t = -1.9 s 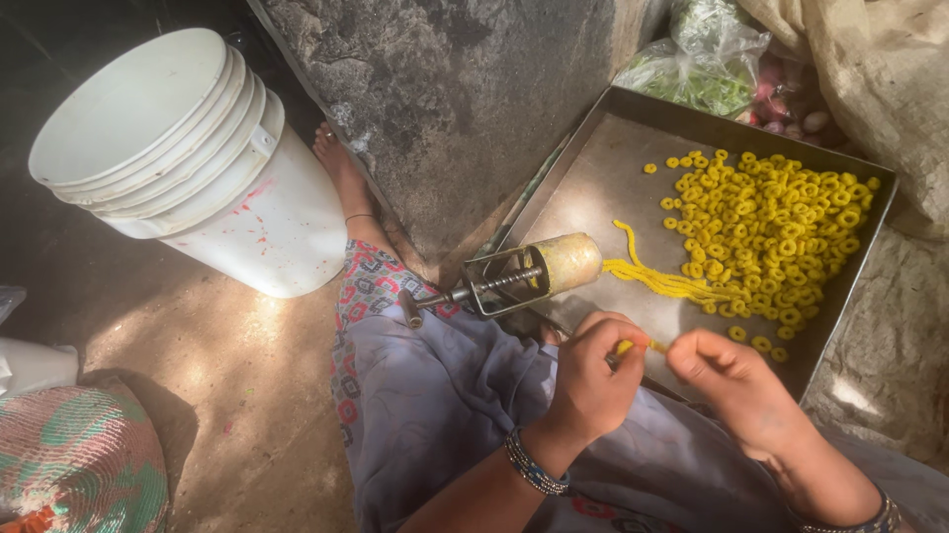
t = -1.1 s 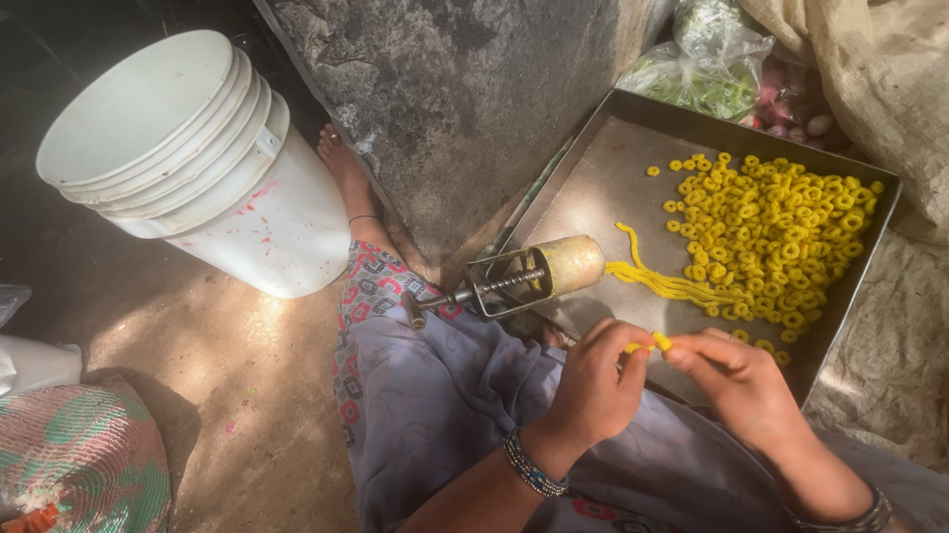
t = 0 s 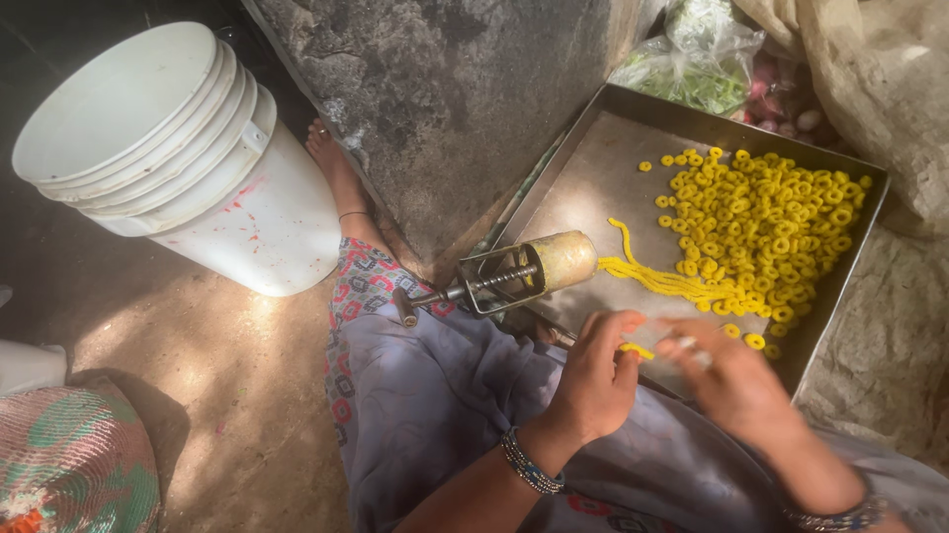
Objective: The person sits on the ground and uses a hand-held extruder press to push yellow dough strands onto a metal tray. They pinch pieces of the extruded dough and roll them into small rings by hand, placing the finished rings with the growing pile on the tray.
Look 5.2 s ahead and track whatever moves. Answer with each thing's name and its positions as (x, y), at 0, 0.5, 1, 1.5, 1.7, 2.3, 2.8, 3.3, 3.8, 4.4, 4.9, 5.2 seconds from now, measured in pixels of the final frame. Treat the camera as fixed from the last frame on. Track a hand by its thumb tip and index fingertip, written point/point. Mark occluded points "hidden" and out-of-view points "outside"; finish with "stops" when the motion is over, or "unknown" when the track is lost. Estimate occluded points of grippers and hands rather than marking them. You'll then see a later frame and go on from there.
short yellow dough strand: (636, 351) (644, 338) (706, 272) hidden hidden hidden hidden hidden hidden hidden hidden hidden
yellow dough strand: (635, 262) (635, 262) (635, 262) (635, 262) (632, 257) (679, 233) (625, 326) (624, 343) (628, 354) (655, 355) (628, 341) (640, 357)
left hand: (629, 351)/(639, 323) (631, 347)/(637, 339) (621, 344)/(614, 282) (580, 315)/(566, 267) (582, 314)/(570, 267) (590, 327)/(585, 279) (638, 341)/(626, 290) (636, 344)/(634, 320) (632, 365)/(644, 346) (637, 368)/(639, 308) (629, 345)/(631, 333) (623, 350)/(631, 338)
right hand: (669, 353)/(664, 323) (661, 344)/(645, 349) (731, 267)/(711, 252) (692, 274)/(695, 255) (688, 261)/(694, 252) (678, 237)/(683, 222) (652, 323)/(638, 306) (664, 357)/(664, 341) (655, 361)/(673, 343) (652, 378)/(632, 364) (666, 358)/(663, 341) (641, 375)/(652, 352)

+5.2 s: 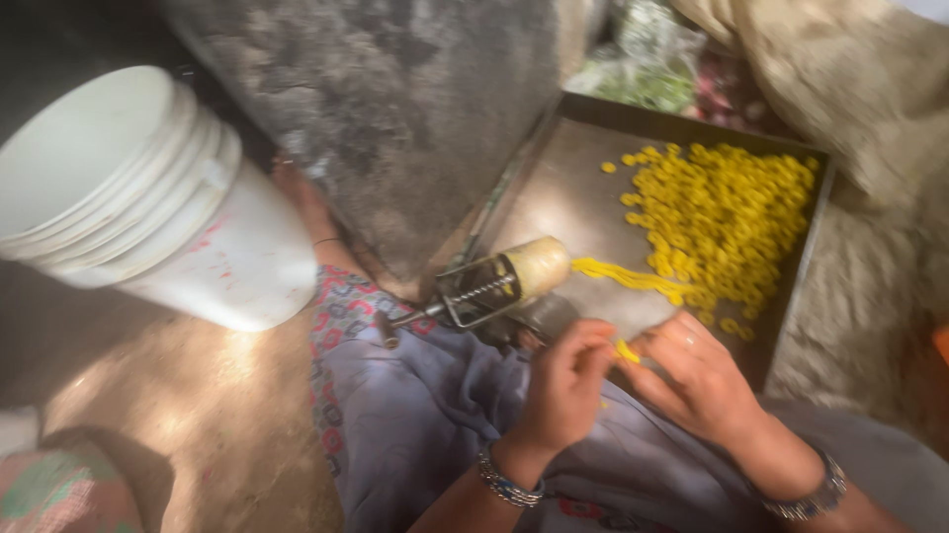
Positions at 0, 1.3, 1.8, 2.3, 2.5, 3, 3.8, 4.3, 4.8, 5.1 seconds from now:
yellow dough strand: (623, 352) (595, 370) (590, 347) (606, 354) (602, 354) (578, 357) (581, 358) (574, 366) stops
left hand: (604, 347)/(611, 334) (574, 377)/(561, 314) (570, 354)/(565, 335) (564, 352)/(564, 331) (573, 362)/(583, 340) (563, 371)/(559, 316) (565, 369)/(559, 308) (559, 375)/(554, 316) stops
right hand: (624, 370)/(632, 346) (590, 377)/(573, 349) (606, 342)/(599, 339) (610, 369)/(626, 352) (610, 353)/(631, 341) (665, 319)/(672, 274) outside outside outside outside

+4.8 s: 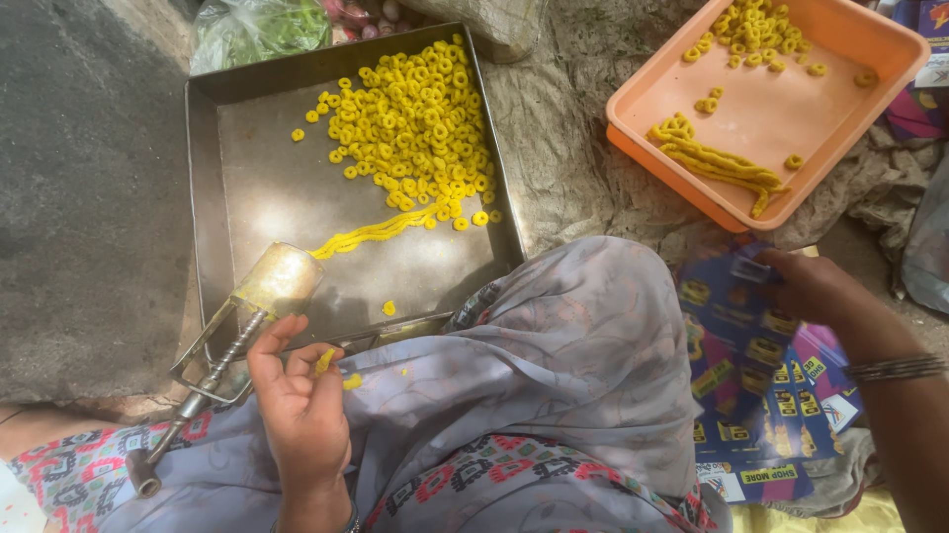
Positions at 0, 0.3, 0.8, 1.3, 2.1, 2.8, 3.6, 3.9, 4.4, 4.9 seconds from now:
yellow dough strand: (325, 361) (331, 359) (336, 357) (331, 360) (358, 361) hidden hidden hidden hidden (391, 318)
blue printed flyer: (737, 329) (744, 379) (740, 361) (740, 361) (740, 361) (740, 361) hidden hidden hidden hidden
folded colourful flyer: hidden hidden (708, 247) (730, 217) hidden hidden hidden hidden hidden hidden
left hand: (336, 370)/(292, 324) (342, 369)/(299, 322) (345, 371)/(303, 321) (340, 372)/(299, 323) (367, 373)/(329, 317) (319, 346)/(288, 308) (396, 345)/(381, 320) (400, 336)/(393, 335) (406, 326)/(413, 317) (386, 322)/(381, 307)
right hand: (748, 285)/(740, 250) (671, 332)/(665, 293) (758, 222)/(751, 217) (790, 221)/(788, 204) (675, 265)/(673, 261) (327, 333)/(291, 320) (382, 302)/(371, 290) (385, 299)/(380, 286) (385, 294)/(380, 284) (380, 280)/(366, 276)

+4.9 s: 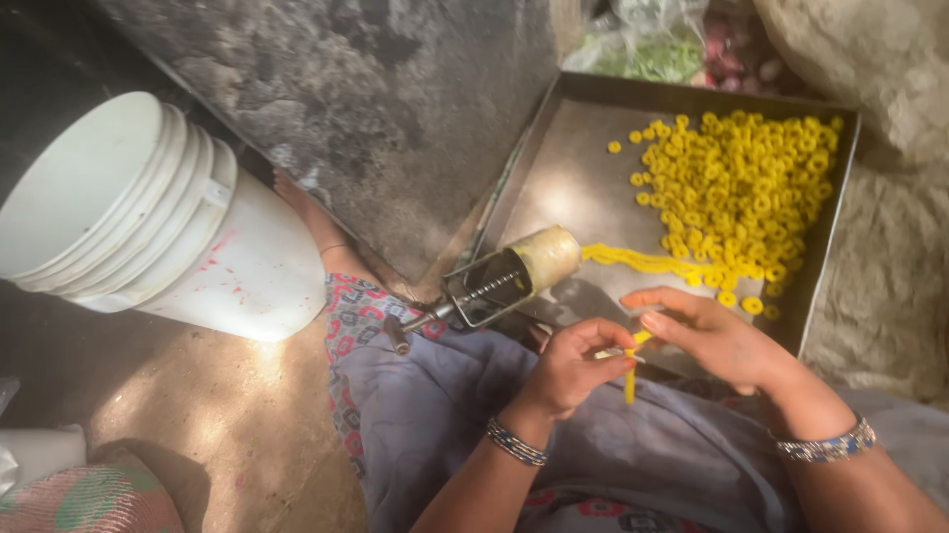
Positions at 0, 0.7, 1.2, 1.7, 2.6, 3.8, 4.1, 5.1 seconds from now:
yellow dough strand: (633, 360) (623, 321) (625, 327) (619, 335) (613, 331) (617, 323) (617, 334) hidden
left hand: (628, 361)/(630, 345) (626, 323)/(622, 304) (623, 341)/(634, 318) (618, 364)/(619, 290) (605, 331)/(616, 320) (596, 338)/(608, 321) (600, 337)/(602, 307) (570, 312)/(557, 268)
right hand: (644, 322)/(628, 309) (651, 330)/(650, 316) (651, 333)/(665, 317) (700, 295)/(701, 246) (634, 349)/(641, 330) (625, 317)/(617, 338) (609, 343)/(629, 331) (652, 248)/(658, 233)

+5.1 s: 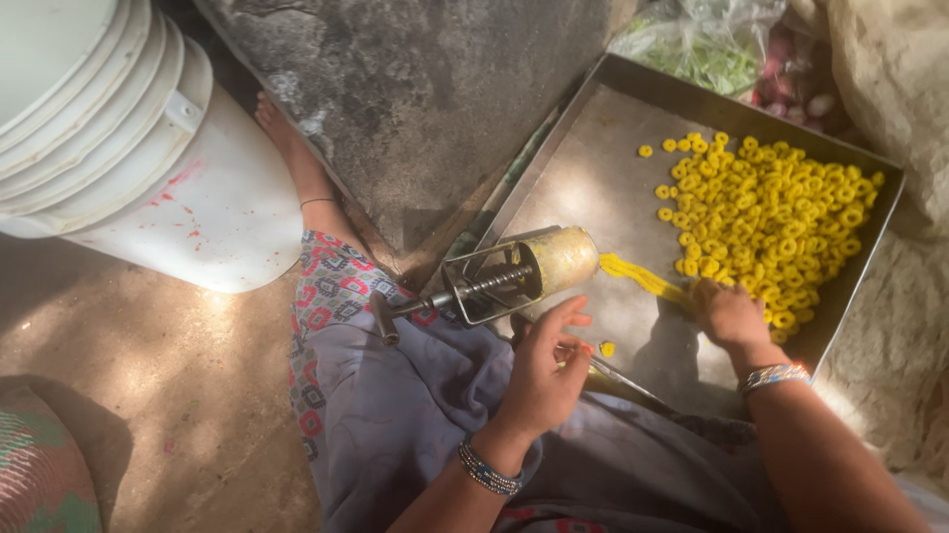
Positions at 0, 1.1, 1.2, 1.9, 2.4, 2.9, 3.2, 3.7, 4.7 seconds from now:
yellow dough strand: (660, 289) (648, 402) (635, 397) (643, 434) (599, 414) (627, 378) (620, 388) (625, 408) (612, 407)
left hand: (585, 350)/(580, 298) (630, 445)/(624, 386) (610, 425)/(600, 384) (623, 441)/(624, 423) (607, 433)/(611, 359) (611, 371)/(603, 352) (623, 391)/(623, 366) (613, 426)/(642, 397) (618, 407)/(621, 384)
right hand: (675, 287)/(682, 269) (697, 394)/(693, 356) (699, 404)/(697, 379) (667, 436)/(681, 426) (746, 337)/(746, 297) (646, 401)/(652, 392) (649, 405)/(654, 386) (651, 395)/(669, 385) (639, 419)/(645, 396)

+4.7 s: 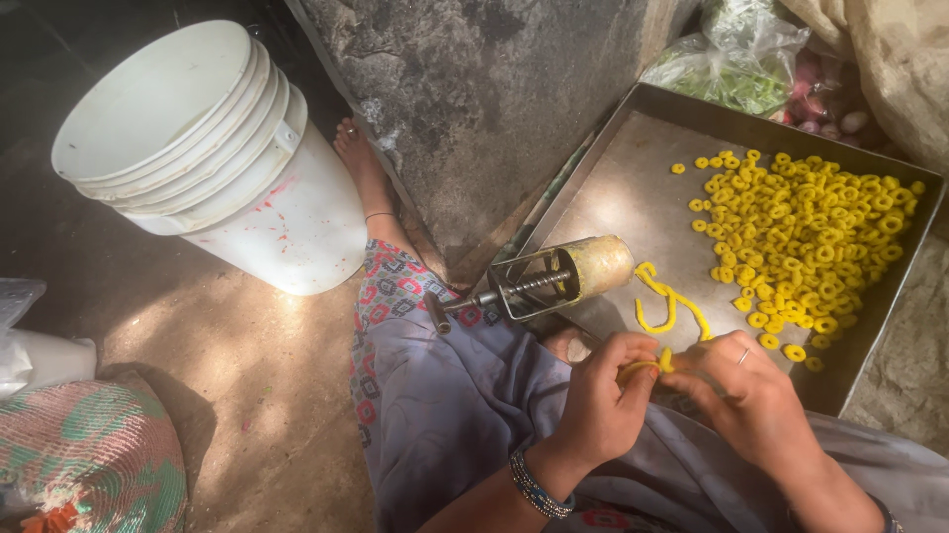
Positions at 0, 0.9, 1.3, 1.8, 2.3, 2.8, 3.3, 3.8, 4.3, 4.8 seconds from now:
yellow dough strand: (647, 366) (648, 370) (644, 365) (663, 363) (646, 372) (661, 355) (701, 299) hidden hidden hidden
yellow dough strand: (666, 320) (666, 320) (666, 320) (666, 320) (666, 320) (666, 320) (666, 320) (642, 278) (747, 226) (674, 347)
left hand: (652, 367)/(655, 346) (642, 391)/(652, 323) (647, 369)/(644, 356) (636, 363)/(651, 356) (634, 381)/(656, 332) (637, 367)/(647, 355) (626, 366)/(618, 297) (588, 334)/(576, 273) (616, 346)/(605, 284) (652, 361)/(636, 320)
right hand: (675, 386)/(680, 364) (684, 378)/(684, 339) (683, 370)/(670, 375) (674, 381)/(690, 365) (734, 344)/(745, 300) (677, 360)/(660, 371) (726, 300)/(705, 294) (607, 283)/(620, 280) (742, 240)/(751, 203) (701, 362)/(690, 343)

